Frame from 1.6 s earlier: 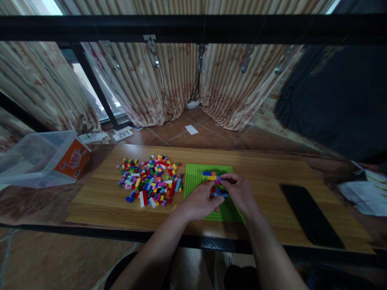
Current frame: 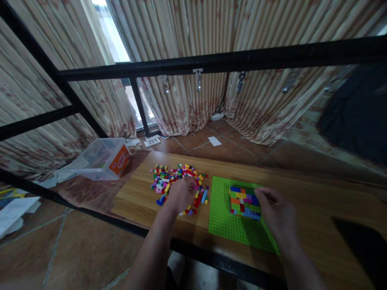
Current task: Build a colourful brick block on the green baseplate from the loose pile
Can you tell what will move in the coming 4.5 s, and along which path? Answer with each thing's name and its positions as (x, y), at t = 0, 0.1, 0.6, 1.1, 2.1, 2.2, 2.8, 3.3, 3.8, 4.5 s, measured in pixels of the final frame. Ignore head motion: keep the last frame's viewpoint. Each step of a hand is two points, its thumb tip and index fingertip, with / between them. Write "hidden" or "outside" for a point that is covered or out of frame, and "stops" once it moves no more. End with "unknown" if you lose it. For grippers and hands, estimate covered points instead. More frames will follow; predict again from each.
magenta brick: hidden (206, 190) (240, 198) (248, 204) (249, 201) (248, 200) (249, 200) (248, 199) (248, 206) (249, 201)
left hand: (195, 190)/(198, 191) (206, 191)/(207, 192) (240, 201)/(243, 201) (252, 216)/(251, 202) (256, 221)/(253, 206) (255, 221)/(251, 206) (252, 223)/(243, 201) (252, 226)/(245, 202) (248, 213)/(245, 200) (175, 181)/(181, 178)
right hand: (257, 190)/(255, 192) (252, 190)/(247, 190) (245, 198)/(240, 199) (252, 199)/(249, 199) (251, 200)/(249, 200) (251, 200)/(249, 200) (254, 200)/(251, 199) (253, 200)/(250, 199) (249, 196)/(253, 196) (258, 193)/(258, 195)

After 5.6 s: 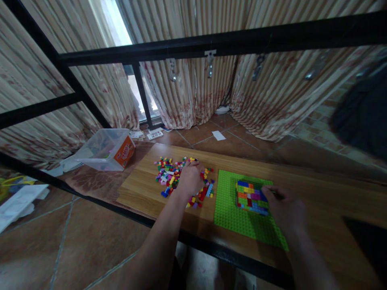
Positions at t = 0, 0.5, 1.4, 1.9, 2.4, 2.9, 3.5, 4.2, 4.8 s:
red brick: hidden hidden (229, 182) (203, 168) (210, 175) (248, 188) (254, 194) (251, 195) (250, 200)
left hand: (199, 176)/(205, 173) (206, 178)/(208, 171) (231, 189)/(237, 184) (206, 171)/(205, 168) (212, 179)/(214, 172) (238, 192)/(241, 185) (238, 196)/(243, 190) (240, 201)/(249, 191) (240, 202)/(246, 191)
right hand: (264, 189)/(263, 191) (269, 185)/(264, 188) (234, 183)/(231, 183) (212, 184)/(208, 181) (213, 183)/(209, 174) (251, 193)/(246, 187) (256, 198)/(256, 197) (254, 200)/(249, 187) (259, 200)/(254, 192)

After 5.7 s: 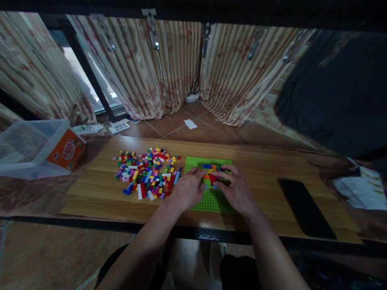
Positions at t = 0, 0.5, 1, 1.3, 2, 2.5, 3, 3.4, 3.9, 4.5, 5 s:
left hand: (203, 185)/(209, 174) (204, 185)/(211, 175) (204, 186)/(213, 177) (205, 187)/(213, 179) (205, 190)/(210, 179) (210, 191)/(210, 181) (203, 187)/(207, 176) (211, 193)/(214, 176) (208, 192)/(213, 176) (206, 189)/(211, 178) (198, 181)/(203, 168)
right hand: (215, 181)/(212, 175) (214, 181)/(213, 174) (217, 181)/(211, 176) (215, 181)/(212, 176) (215, 180)/(210, 175) (214, 180)/(207, 175) (220, 177)/(214, 172) (226, 171)/(223, 171) (223, 172)/(221, 170) (222, 172)/(220, 170) (226, 168)/(223, 168)

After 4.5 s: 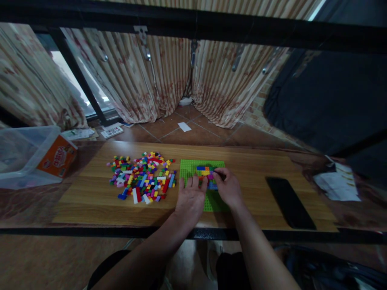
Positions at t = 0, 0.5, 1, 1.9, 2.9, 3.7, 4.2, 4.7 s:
left hand: (200, 190)/(205, 179) (192, 183)/(197, 170) (192, 181)/(194, 168) (160, 180)/(168, 179) (172, 167)/(167, 161) (124, 179)/(125, 177) (132, 177)/(133, 178) (189, 172)/(188, 172)
right hand: (215, 173)/(213, 172) (219, 169)/(216, 169) (214, 170)/(215, 166) (204, 175)/(213, 167) (207, 175)/(213, 169) (206, 176)/(213, 169) (211, 171)/(211, 168) (217, 167)/(213, 167)

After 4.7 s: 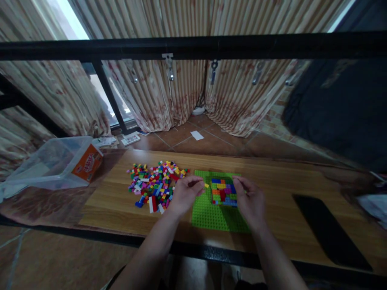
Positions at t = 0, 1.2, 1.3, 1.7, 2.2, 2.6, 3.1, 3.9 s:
small yellow brick: (206, 185) (223, 188) stops
pile of loose colourful bricks: (156, 185) (156, 185) (156, 185) (156, 185) (161, 190) (160, 190) (165, 190) (167, 187)
left hand: (206, 183)/(205, 183) (132, 187)/(135, 186) (130, 191)/(132, 187) (126, 173)/(123, 169) (146, 166)/(152, 164) (148, 164)/(154, 164) (157, 173)/(162, 169) (162, 185)/(168, 179)
right hand: (236, 181)/(231, 179) (227, 184)/(227, 186) (226, 185)/(227, 185) (226, 186)/(227, 187) (224, 186)/(225, 186) (224, 186)/(223, 186) (226, 183)/(224, 184) (228, 182)/(224, 184)

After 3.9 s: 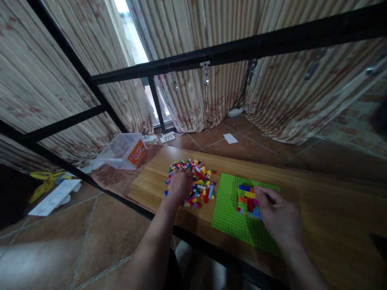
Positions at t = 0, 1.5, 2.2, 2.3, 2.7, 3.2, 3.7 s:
small green brick: hidden (234, 190) (240, 196) (241, 198) (242, 199) (245, 198) hidden
left hand: (189, 180)/(194, 176) (234, 191)/(238, 191) (239, 201)/(243, 198) (239, 201)/(242, 196) (240, 202)/(242, 194) (240, 206)/(246, 193) (240, 210)/(246, 195)
right hand: (258, 190)/(254, 191) (275, 197)/(270, 193) (252, 196)/(246, 195) (251, 195)/(246, 194) (250, 195)/(246, 194) (262, 194)/(263, 187) (255, 194)/(256, 184)

